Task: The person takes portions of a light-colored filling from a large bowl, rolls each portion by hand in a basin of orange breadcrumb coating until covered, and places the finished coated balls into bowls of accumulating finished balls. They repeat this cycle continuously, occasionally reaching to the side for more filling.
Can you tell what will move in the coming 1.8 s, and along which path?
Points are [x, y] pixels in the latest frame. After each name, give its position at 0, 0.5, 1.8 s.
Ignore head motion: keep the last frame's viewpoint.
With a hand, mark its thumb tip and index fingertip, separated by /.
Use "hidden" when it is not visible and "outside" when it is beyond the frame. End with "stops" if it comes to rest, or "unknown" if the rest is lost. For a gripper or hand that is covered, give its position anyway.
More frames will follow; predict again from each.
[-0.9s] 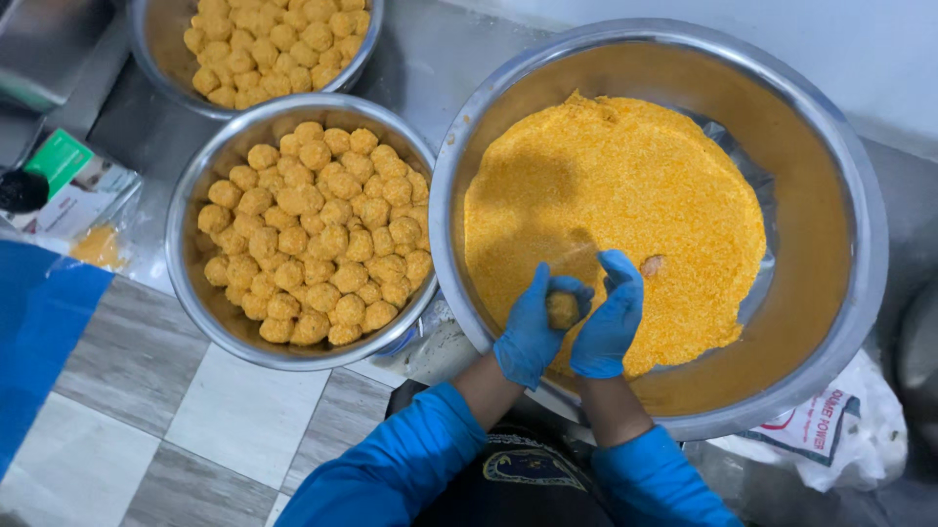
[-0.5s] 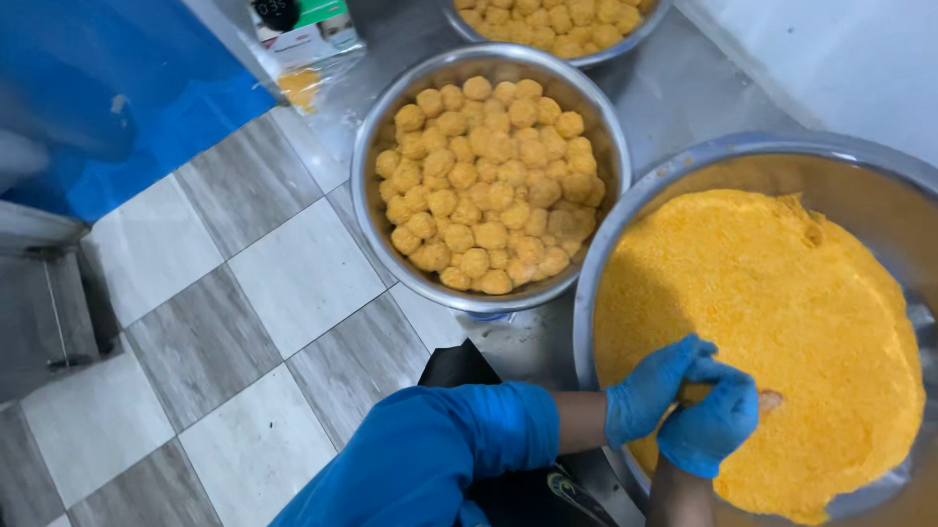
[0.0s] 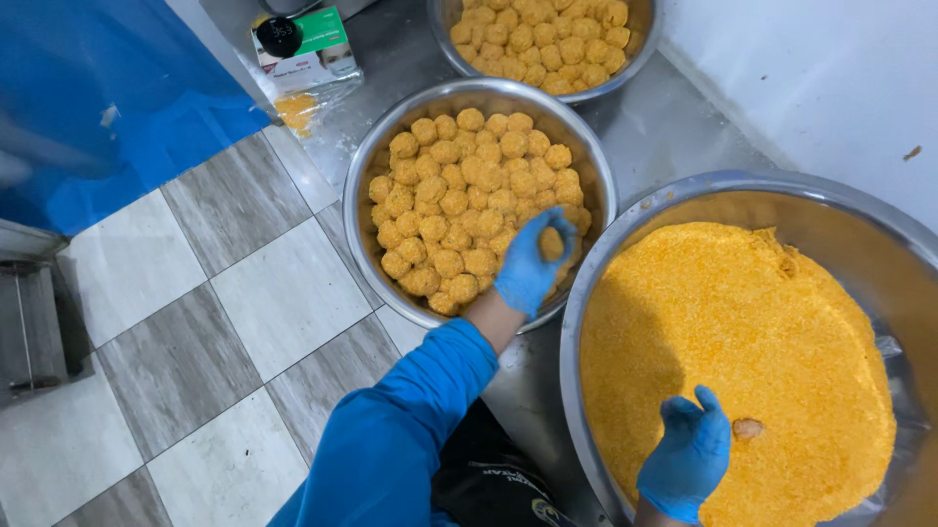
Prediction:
left hand: [552, 219]/[560, 213] [565, 205]/[585, 209] [636, 377]/[632, 355]
right hand: [719, 418]/[703, 394] [673, 409]/[662, 395] [779, 445]/[774, 453]

